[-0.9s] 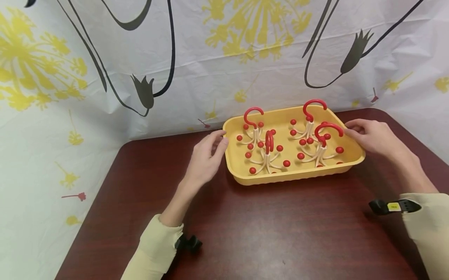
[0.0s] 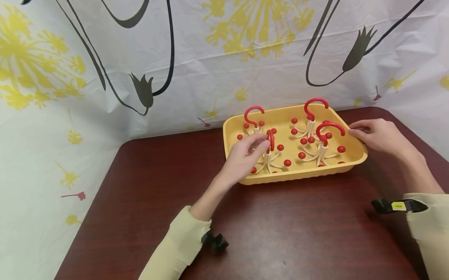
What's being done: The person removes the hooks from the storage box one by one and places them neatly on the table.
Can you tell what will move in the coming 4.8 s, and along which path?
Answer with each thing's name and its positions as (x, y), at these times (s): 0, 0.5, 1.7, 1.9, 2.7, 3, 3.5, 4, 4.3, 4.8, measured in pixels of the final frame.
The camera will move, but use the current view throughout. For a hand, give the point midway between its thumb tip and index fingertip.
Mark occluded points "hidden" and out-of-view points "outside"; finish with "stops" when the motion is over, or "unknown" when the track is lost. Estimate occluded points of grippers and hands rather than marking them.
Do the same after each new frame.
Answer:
cream multi-prong hanger with red hook and ball tips: (268, 156) (268, 157) (259, 140) (251, 137) (209, 127) (200, 129) (198, 133) (203, 139) (202, 141) (201, 143)
left hand: (273, 140) (278, 144) (263, 130) (253, 126) (205, 111) (198, 113) (196, 119) (199, 125) stops

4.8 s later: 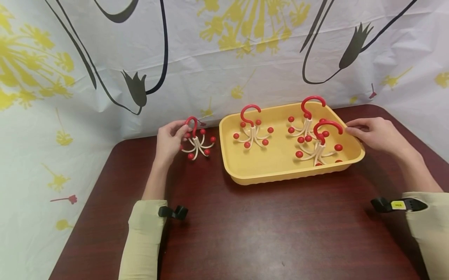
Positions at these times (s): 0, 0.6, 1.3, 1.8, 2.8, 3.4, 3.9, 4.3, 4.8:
left hand: (192, 124) (181, 118) (199, 115) (219, 119) (243, 117) (249, 117) (255, 118) (253, 119) (248, 113)

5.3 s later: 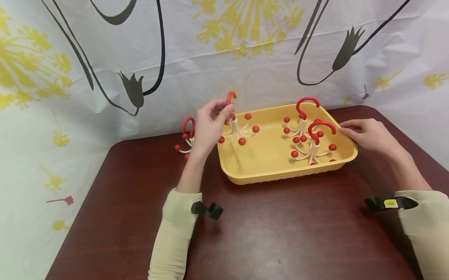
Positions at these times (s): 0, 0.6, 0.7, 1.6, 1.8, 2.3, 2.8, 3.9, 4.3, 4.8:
cream multi-prong hanger with red hook and ball tips: (235, 124) (217, 122) (213, 121) (178, 126) (169, 124) (150, 127) (150, 135) (153, 147) stops
left hand: (237, 106) (216, 100) (211, 100) (171, 104) (160, 103) (141, 106) (140, 118) (143, 133) (138, 131) (130, 122)

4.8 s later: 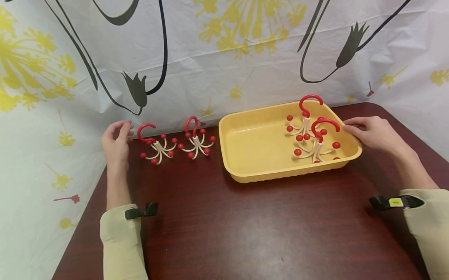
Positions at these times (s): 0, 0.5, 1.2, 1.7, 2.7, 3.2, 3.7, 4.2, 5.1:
cream multi-prong hanger with red hook and ball tips: (317, 145) (317, 145) (317, 145) (317, 145) (317, 145) (317, 145) (317, 145) (317, 146) (314, 134)
left hand: (133, 121) (155, 113) (190, 114) (220, 120) (284, 127) (310, 127) (320, 124) (328, 129) (318, 114)

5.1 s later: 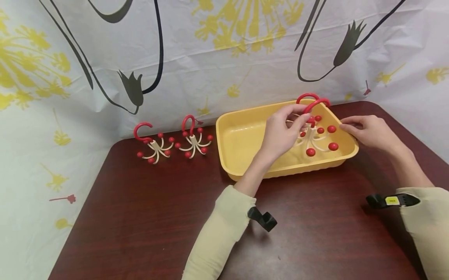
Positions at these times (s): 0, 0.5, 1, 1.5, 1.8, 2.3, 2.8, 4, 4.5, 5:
cream multi-prong hanger with red hook and ball tips: (311, 133) (296, 132) (270, 133) (244, 135) (229, 136) (204, 142) (182, 146) (146, 156) (145, 164) (145, 172)
left hand: (315, 113) (297, 110) (269, 111) (239, 113) (222, 114) (194, 116) (168, 121) (131, 137) (133, 146) (133, 156)

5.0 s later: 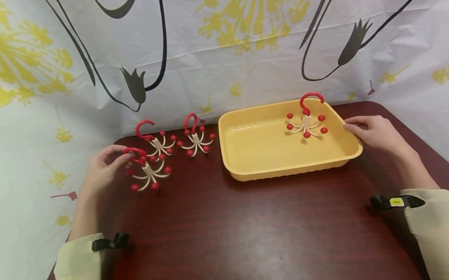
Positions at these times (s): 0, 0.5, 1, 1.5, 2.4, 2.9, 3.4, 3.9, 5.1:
left hand: (135, 154) (135, 162) (131, 160) (127, 152) (137, 143) (163, 146) (195, 150) (220, 145) (271, 124)

